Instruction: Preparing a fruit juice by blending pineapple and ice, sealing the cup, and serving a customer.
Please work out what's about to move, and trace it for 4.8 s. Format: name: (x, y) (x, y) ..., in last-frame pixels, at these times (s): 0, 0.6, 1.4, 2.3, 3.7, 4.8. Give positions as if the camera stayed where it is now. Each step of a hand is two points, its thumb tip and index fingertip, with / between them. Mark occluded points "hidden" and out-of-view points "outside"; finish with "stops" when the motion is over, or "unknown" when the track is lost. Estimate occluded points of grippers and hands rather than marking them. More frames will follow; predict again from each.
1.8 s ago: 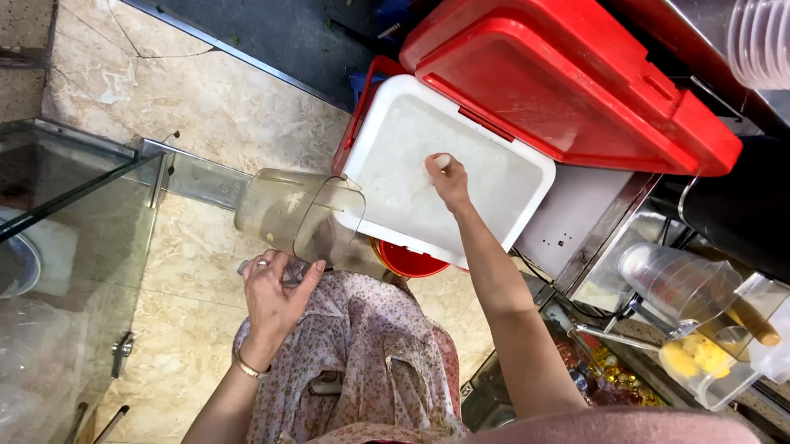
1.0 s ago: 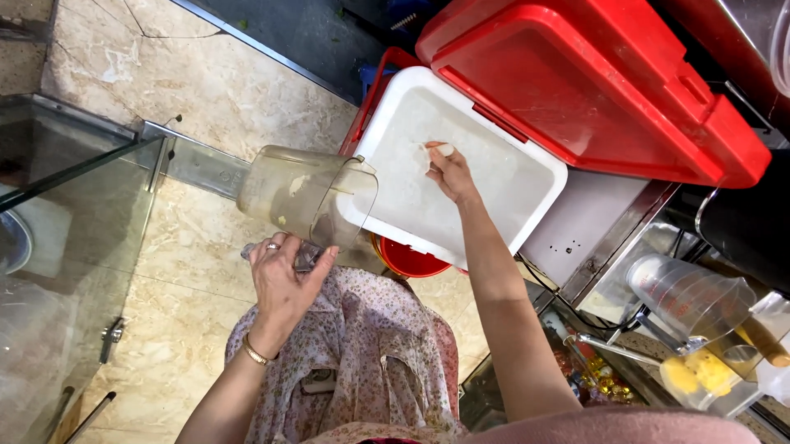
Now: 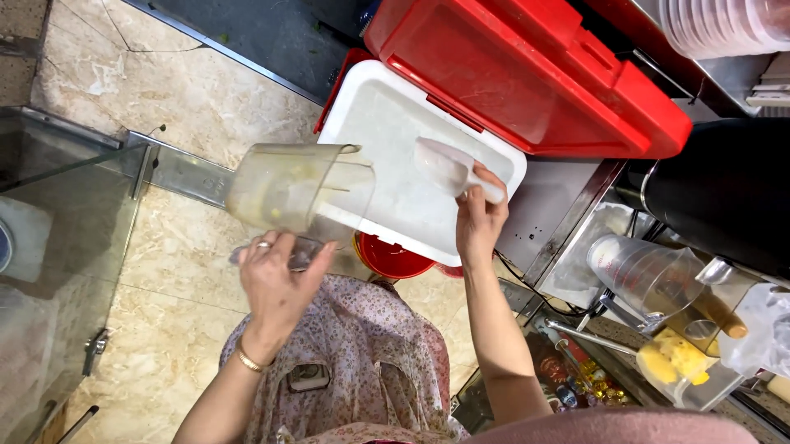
clear plastic pitcher: (300, 191) (291, 228) (386, 205) (352, 232) (418, 240) (342, 314)
translucent ice scoop: (454, 169) (400, 168) (464, 184) (504, 186) (480, 210) (438, 174)
red cooler lid: (525, 76) (525, 76) (525, 76) (525, 76) (525, 76) (504, 91)
left hand: (330, 247)/(305, 252) (324, 276)/(292, 278) (397, 244)/(369, 232) (343, 267)/(318, 279) (391, 261)/(367, 262) (308, 341)/(306, 343)
right hand: (479, 190)/(483, 175) (396, 159)/(391, 160) (501, 186)/(495, 174) (505, 180)/(510, 179) (536, 227)/(527, 214) (509, 170)/(582, 148)

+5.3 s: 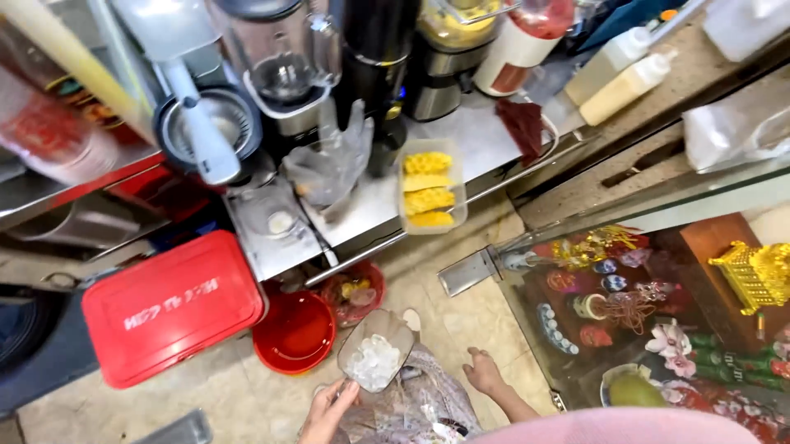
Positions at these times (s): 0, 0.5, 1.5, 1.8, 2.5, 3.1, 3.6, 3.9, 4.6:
clear plastic pitcher: (375, 352) (494, 181) (420, 191) (436, 152) (439, 138) (451, 135) stops
metal juicer locking bar: (475, 19) (475, 19) (475, 19) (475, 19) (475, 19) (475, 19) (475, 19) (475, 19) (471, 53)
left hand: (351, 384)/(357, 390) (486, 199)/(496, 212) (440, 212)/(443, 209) (446, 197)/(442, 186) (279, 186)/(256, 182) (378, 178)/(364, 164) (337, 175)/(351, 147) (406, 76)/(407, 31) outside
right hand: (465, 366)/(471, 347) (537, 244)/(538, 238) (460, 114)/(459, 112) (453, 115)/(453, 114) (434, 118)/(443, 116) (363, 172)/(356, 169) (410, 169)/(407, 162) (470, 183)/(468, 174) (457, 70)/(442, 79)

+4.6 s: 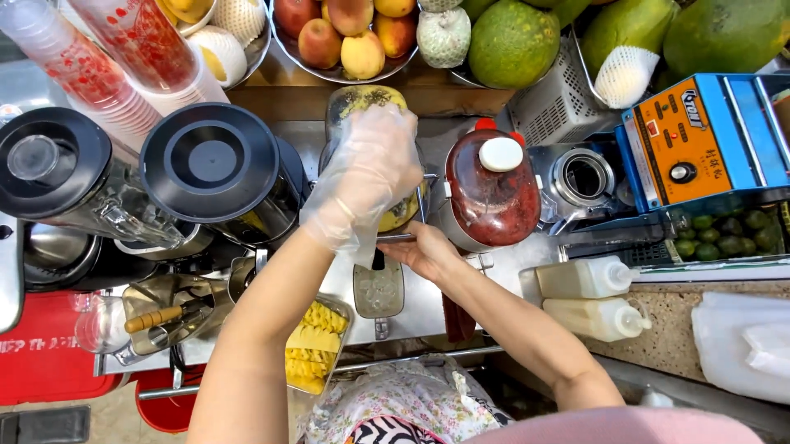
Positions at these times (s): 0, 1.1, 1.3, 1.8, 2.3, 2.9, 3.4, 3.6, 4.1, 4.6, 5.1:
clear juicer lid with steel chute: (370, 166) (364, 167) (360, 134) (385, 94) (388, 73) (395, 79) (391, 105) (381, 134) (363, 177) (373, 173) (372, 171)
black juicer pusher with steel cap: (375, 142) (375, 142) (355, 40) outside outside outside outside (390, 30) (374, 148) stops
metal juicer locking bar: (397, 237) (386, 311) (386, 311) (386, 311) (386, 311) (386, 311) (386, 311) (386, 311) (386, 311) (386, 311) (382, 257)
left hand: (405, 158)/(407, 137) (337, 260)/(304, 226) (332, 222)/(306, 186) (379, 123)/(344, 71) (391, 160)/(394, 139) (355, 132)/(344, 80) (356, 147)/(349, 128) (339, 196)/(331, 182) (309, 299)/(303, 303) (313, 288)/(315, 248) (323, 200)/(319, 162)
right hand: (402, 226)/(387, 225) (363, 186)/(411, 106) (352, 115)/(403, 21) (372, 31)/outside outside (399, 1)/(427, 8) (390, 35)/outside (375, 80)/(423, 18) (358, 196)/(409, 121) (380, 210)/(410, 156) (433, 195)/(421, 140)

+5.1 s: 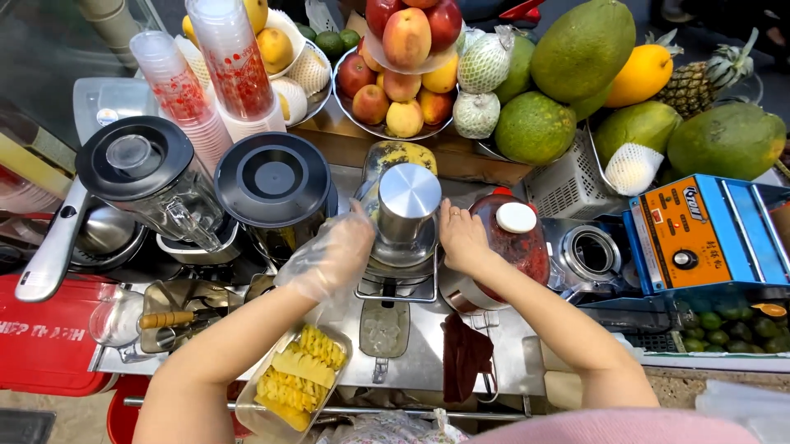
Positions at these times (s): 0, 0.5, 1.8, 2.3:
metal juicer locking bar: (395, 297) (393, 279) (389, 269) (389, 269)
left hand: (353, 233)/(357, 199) (363, 218)/(361, 219) (244, 362)/(257, 359) (224, 385)/(233, 380)
right hand: (452, 246)/(449, 196) (447, 234)/(441, 210) (338, 259)/(333, 262) (348, 252)/(340, 251)

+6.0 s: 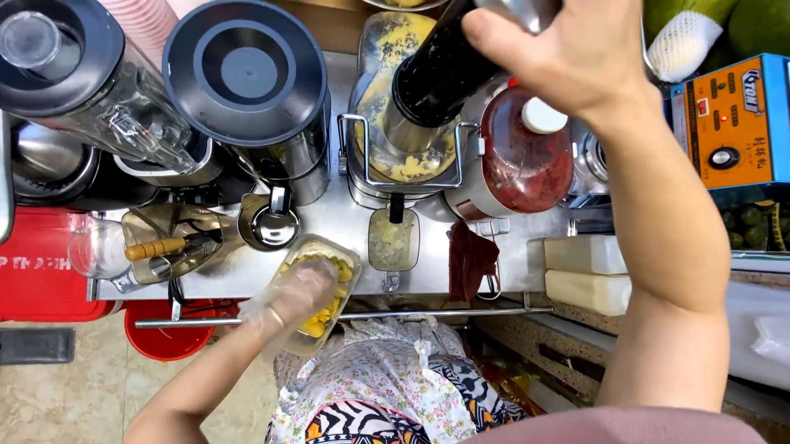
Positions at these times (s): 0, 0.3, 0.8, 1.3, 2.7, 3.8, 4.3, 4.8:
black juicer pusher with steel cap: hidden (551, 27) (575, 13) (449, 60) hidden (431, 75) (523, 32) outside
pineapple piece: (323, 269) (335, 203) (431, 91) hidden hidden hidden hidden hidden
pineapple piece: hidden (307, 305) (307, 305) (304, 283) (413, 68) hidden hidden hidden
pineapple piece: hidden hidden hidden hidden (290, 310) (316, 288) (322, 259) (440, 47)
left hand: (317, 284)/(315, 276) (334, 218)/(341, 206) (411, 91)/(405, 65) (305, 279)/(318, 269) (405, 93)/(388, 41) (308, 292)/(309, 283) (321, 274)/(315, 250) (447, 75)/(425, 17)

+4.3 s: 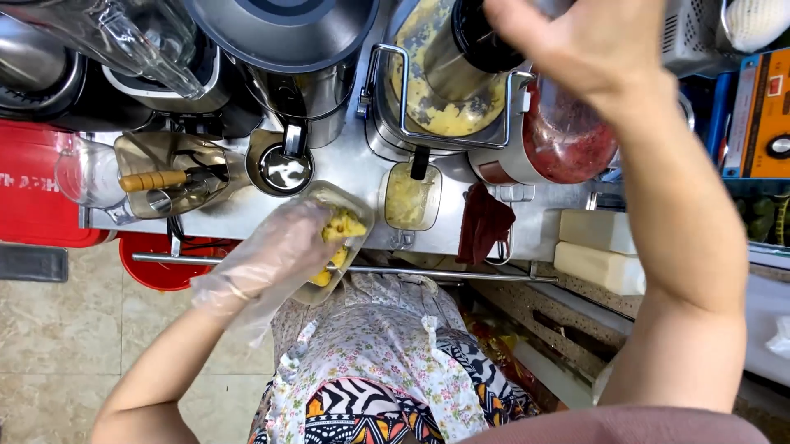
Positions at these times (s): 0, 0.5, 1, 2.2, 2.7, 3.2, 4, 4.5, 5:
black juicer pusher with steel cap: outside outside (505, 48) hidden hidden (574, 24) (499, 40) (526, 32) (526, 35)
pineapple piece: (343, 224) outside hidden hidden hidden hidden hidden hidden hidden
pineapple piece: (320, 277) (320, 277) (320, 277) (315, 274) (500, 13) hidden hidden hidden hidden
pineapple piece: hidden (322, 268) (322, 268) (322, 268) (322, 268) (322, 255) (322, 245) (302, 263) (329, 253)
left hand: (338, 240)/(334, 215) (510, 35)/outside (357, 230)/(358, 210) (314, 273)/(318, 252) (495, 66)/(477, 3) (405, 172)/(406, 138) (342, 254)/(346, 246) (334, 261)/(341, 247) (339, 253)/(325, 240)

